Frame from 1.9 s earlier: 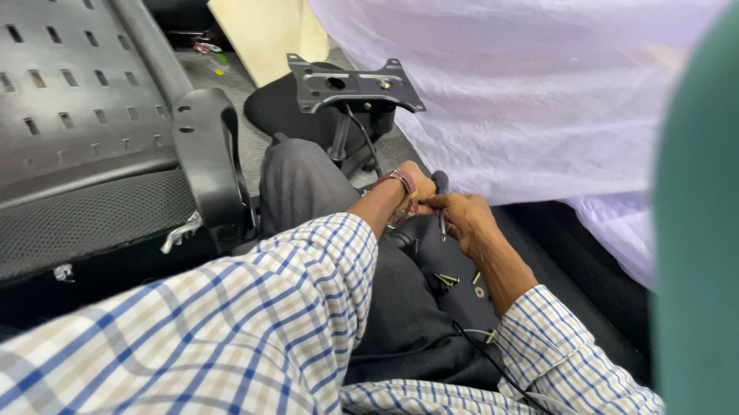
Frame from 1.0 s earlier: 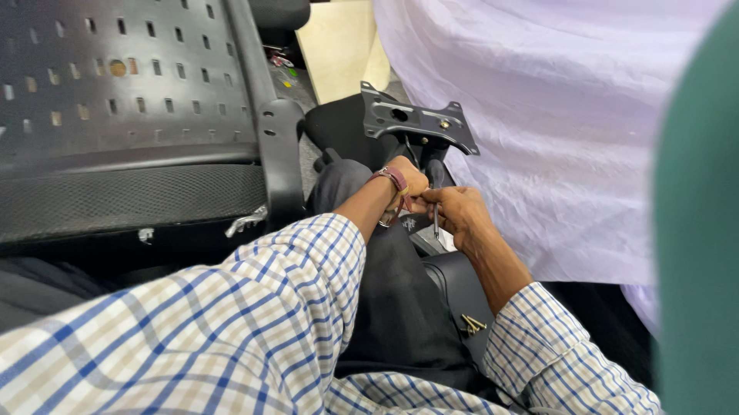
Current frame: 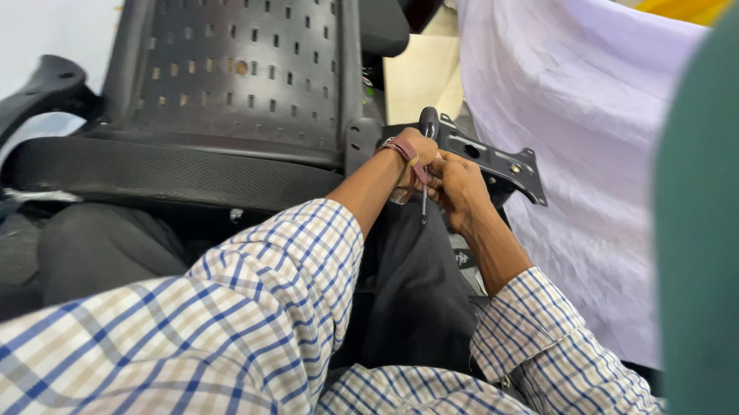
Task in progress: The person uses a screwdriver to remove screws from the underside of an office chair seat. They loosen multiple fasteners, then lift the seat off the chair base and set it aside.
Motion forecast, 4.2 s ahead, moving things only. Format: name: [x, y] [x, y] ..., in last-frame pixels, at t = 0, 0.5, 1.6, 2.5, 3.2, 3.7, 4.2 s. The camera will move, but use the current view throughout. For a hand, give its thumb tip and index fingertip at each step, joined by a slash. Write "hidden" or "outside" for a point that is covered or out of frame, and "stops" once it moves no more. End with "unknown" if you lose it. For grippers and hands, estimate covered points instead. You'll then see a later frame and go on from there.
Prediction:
black-handled screwdriver: [428, 138] [451, 235] [503, 297] [472, 181] [351, 106] [297, 113] [294, 122]
left hand: [436, 155]/[436, 162] [463, 266]/[461, 262] [533, 329]/[501, 322] [509, 197]/[486, 204] [365, 116]/[363, 137] [307, 123]/[302, 139] [306, 135]/[300, 154]
right hand: [436, 165]/[424, 160] [471, 253]/[463, 248] [520, 329]/[522, 325] [474, 199]/[475, 196] [357, 136]/[345, 135] [331, 130]/[335, 118] [332, 116]/[347, 104]

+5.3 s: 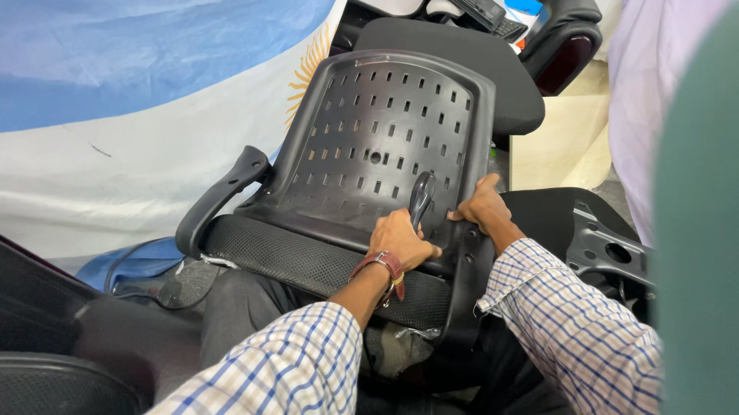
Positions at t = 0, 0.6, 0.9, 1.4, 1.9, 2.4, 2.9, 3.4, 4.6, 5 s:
black-handled screwdriver: [417, 207] [425, 219] [433, 226] [427, 220] [427, 219] [405, 191] [347, 194] [301, 201] [201, 255] [225, 277]
black slotted plastic chair backrest: [376, 156] [386, 145] [390, 136] [406, 118] [387, 129] [411, 88] [408, 82] [380, 94] [196, 151] [175, 177]
left hand: [435, 253]/[415, 238] [438, 277]/[413, 247] [445, 280]/[421, 250] [423, 254]/[415, 236] [435, 241]/[417, 235] [428, 201]/[410, 212] [392, 187]/[369, 202] [347, 186]/[325, 205] [227, 236]/[223, 249] [243, 259]/[242, 278]
right hand: [452, 214]/[484, 186] [456, 200]/[475, 186] [465, 195]/[478, 172] [467, 176]/[479, 152] [460, 171]/[471, 145] [478, 132]/[502, 107] [480, 131]/[500, 105] [457, 132]/[465, 118] [274, 164]/[292, 141] [249, 205]/[267, 183]

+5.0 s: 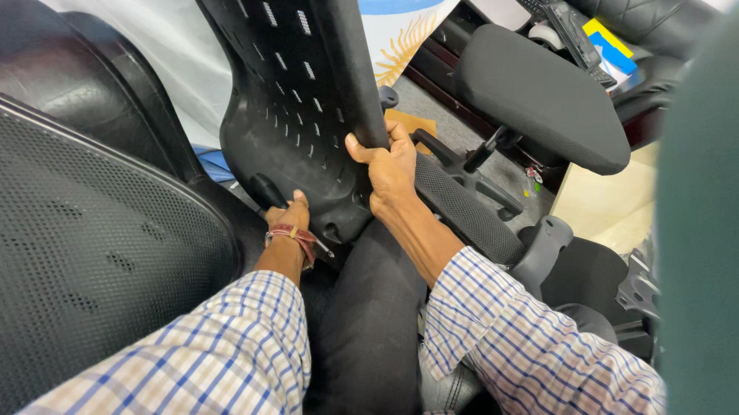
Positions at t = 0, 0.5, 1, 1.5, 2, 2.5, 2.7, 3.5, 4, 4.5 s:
black-handled screwdriver: [277, 202] [299, 205] [276, 174] [234, 166] [231, 167] [286, 135] [315, 138] [377, 127] [376, 133] [376, 135]
black slotted plastic chair backrest: [298, 92] [272, 114] [245, 137] [220, 139] [219, 135] [221, 148] stops
black chair seat with armrests: [462, 213] [462, 213] [462, 213] [462, 213] [462, 213] [462, 213] [462, 213] [483, 195] [482, 192] [478, 190]
left hand: [301, 191]/[287, 210] [317, 191]/[316, 210] [302, 158]/[298, 168] [259, 150]/[255, 163] [263, 151]/[254, 163] [317, 126]/[310, 138] [354, 135]/[331, 144] [417, 131]/[390, 136] [414, 138]/[386, 145] [420, 135]/[384, 149]
right hand: [346, 139]/[367, 127] [324, 180]/[340, 166] [319, 193]/[325, 178] [317, 206]/[312, 178] [311, 205]/[297, 159] [362, 184]/[355, 147] [381, 184]/[378, 148] [459, 210]/[479, 172] [472, 225]/[516, 198] [475, 235]/[521, 238]

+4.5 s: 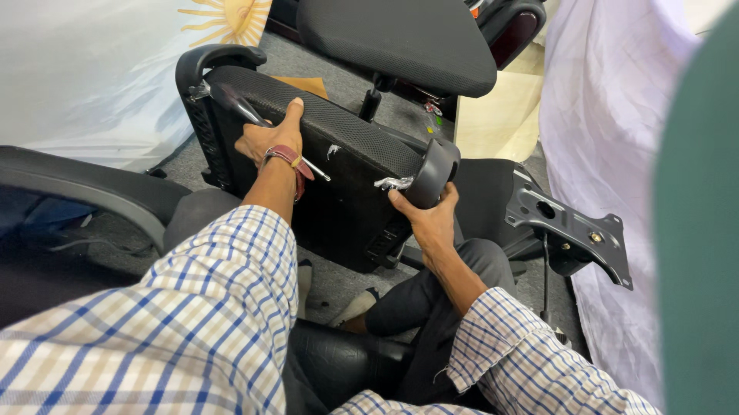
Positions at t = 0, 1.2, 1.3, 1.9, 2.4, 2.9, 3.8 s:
black-handled screwdriver: [251, 115] [140, 93] [135, 92] [126, 129] [134, 131] [118, 102] outside
black chair seat with armrests: [323, 173] [305, 153] [302, 153] [309, 164] [311, 175] [300, 163] [330, 135]
left hand: [300, 101]/[269, 127] [200, 110]/[163, 102] [192, 105]/[158, 101] [183, 140]/[155, 144] [189, 142]/[170, 143] [181, 118]/[156, 124] outside
right hand: [390, 197]/[442, 183] [396, 203]/[430, 174] [395, 204]/[430, 174] [370, 240]/[410, 211] [374, 263]/[394, 243] [393, 240]/[409, 213] [481, 138]/[476, 137]

